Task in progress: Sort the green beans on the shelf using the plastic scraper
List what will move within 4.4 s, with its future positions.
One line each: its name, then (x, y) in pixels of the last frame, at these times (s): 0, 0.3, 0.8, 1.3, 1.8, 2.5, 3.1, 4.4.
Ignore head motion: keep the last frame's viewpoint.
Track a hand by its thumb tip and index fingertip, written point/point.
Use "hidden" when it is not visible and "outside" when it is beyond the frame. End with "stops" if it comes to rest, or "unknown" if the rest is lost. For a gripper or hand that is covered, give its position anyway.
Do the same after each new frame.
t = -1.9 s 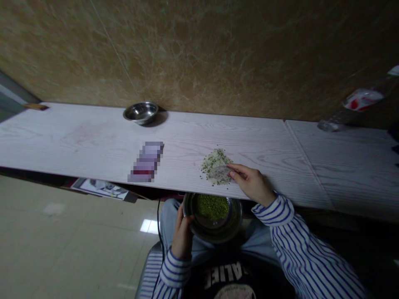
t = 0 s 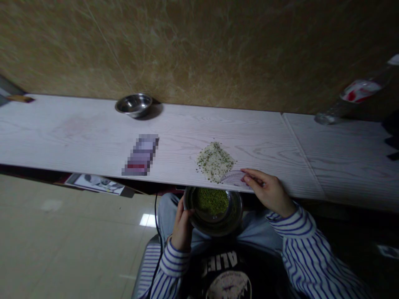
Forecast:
clear plastic scraper: (234, 178) (231, 178) (233, 178) (227, 179) (231, 179) (223, 183) (220, 171) (218, 161)
right hand: (245, 177)/(238, 171) (243, 177)/(236, 171) (244, 178)/(237, 172) (239, 178)/(232, 172) (243, 179)/(236, 173) (236, 181)/(228, 176) (229, 171)/(221, 166) (227, 164)/(222, 157)

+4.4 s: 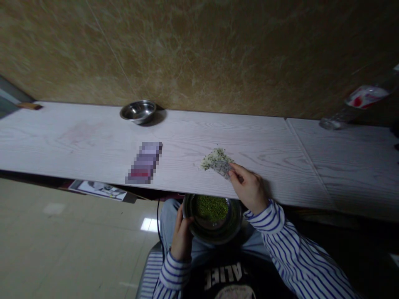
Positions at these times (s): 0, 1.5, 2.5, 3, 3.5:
clear plastic scraper: (223, 169) (220, 177) (229, 186) (226, 187) (223, 183)
right hand: (232, 172)/(226, 164) (233, 178)/(226, 172) (243, 187)/(236, 182) (241, 188)/(234, 183) (236, 185)/(229, 180)

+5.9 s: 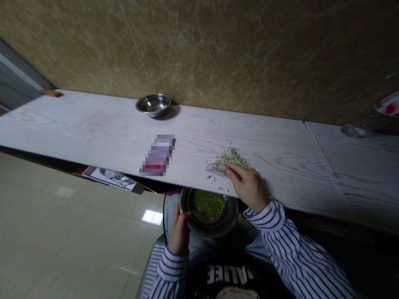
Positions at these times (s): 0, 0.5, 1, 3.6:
clear plastic scraper: (217, 169) (229, 175) (234, 175) (269, 181)
steel bowl of green beans: (209, 212) (212, 212) (215, 214) (220, 223)
left hand: (188, 209)/(185, 194) (192, 209)/(189, 193) (194, 209)/(192, 194) (197, 220)/(197, 204)
right hand: (229, 170)/(222, 165) (240, 178)/(234, 171) (244, 180)/(239, 173) (282, 186)/(278, 177)

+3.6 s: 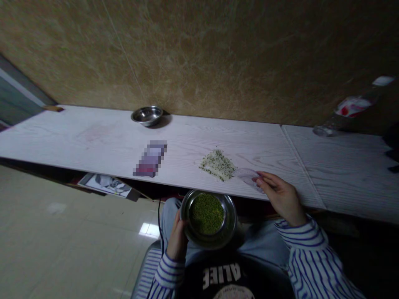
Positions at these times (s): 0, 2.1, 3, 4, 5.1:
clear plastic scraper: (247, 175) (219, 143) (222, 153) (223, 162) (231, 172)
steel bowl of green beans: (209, 218) (212, 217) (215, 216) stops
left hand: (187, 216)/(188, 203) (190, 209)/(190, 197) (194, 210)/(192, 196) (196, 211)/(194, 197) (199, 212)/(195, 197)
right hand: (256, 178)/(256, 172) (223, 141)/(221, 139) (228, 151)/(224, 149) (230, 161)/(225, 158) (240, 171)/(234, 167)

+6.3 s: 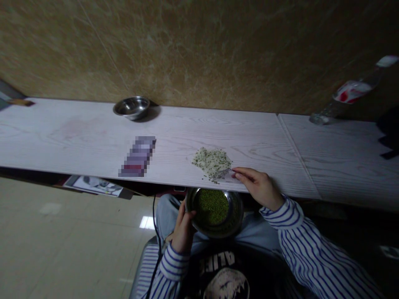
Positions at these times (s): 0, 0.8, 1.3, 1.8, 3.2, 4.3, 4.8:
clear plastic scraper: (226, 175) (226, 173) (221, 172) (217, 171) (214, 181) (249, 172) (228, 171)
right hand: (237, 174)/(229, 170) (236, 173)/(229, 168) (232, 173)/(226, 169) (229, 171)/(222, 166) (226, 177)/(219, 173) (259, 172)/(256, 167) (237, 166)/(231, 164)

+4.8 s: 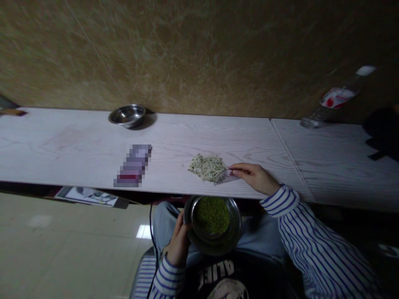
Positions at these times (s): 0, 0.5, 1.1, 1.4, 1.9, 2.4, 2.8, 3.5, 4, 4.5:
clear plastic scraper: (224, 177) (216, 166) (236, 159) (235, 150) (231, 159) (226, 166) (235, 169) (237, 173) (238, 176) (236, 177)
right hand: (233, 171)/(227, 169) (223, 161)/(217, 159) (243, 158)/(240, 154) (240, 149)/(239, 147) (235, 158)/(233, 155) (232, 166)/(229, 161) (241, 167)/(239, 163) (244, 172)/(242, 168) (248, 176)/(246, 172) (246, 176)/(243, 172)

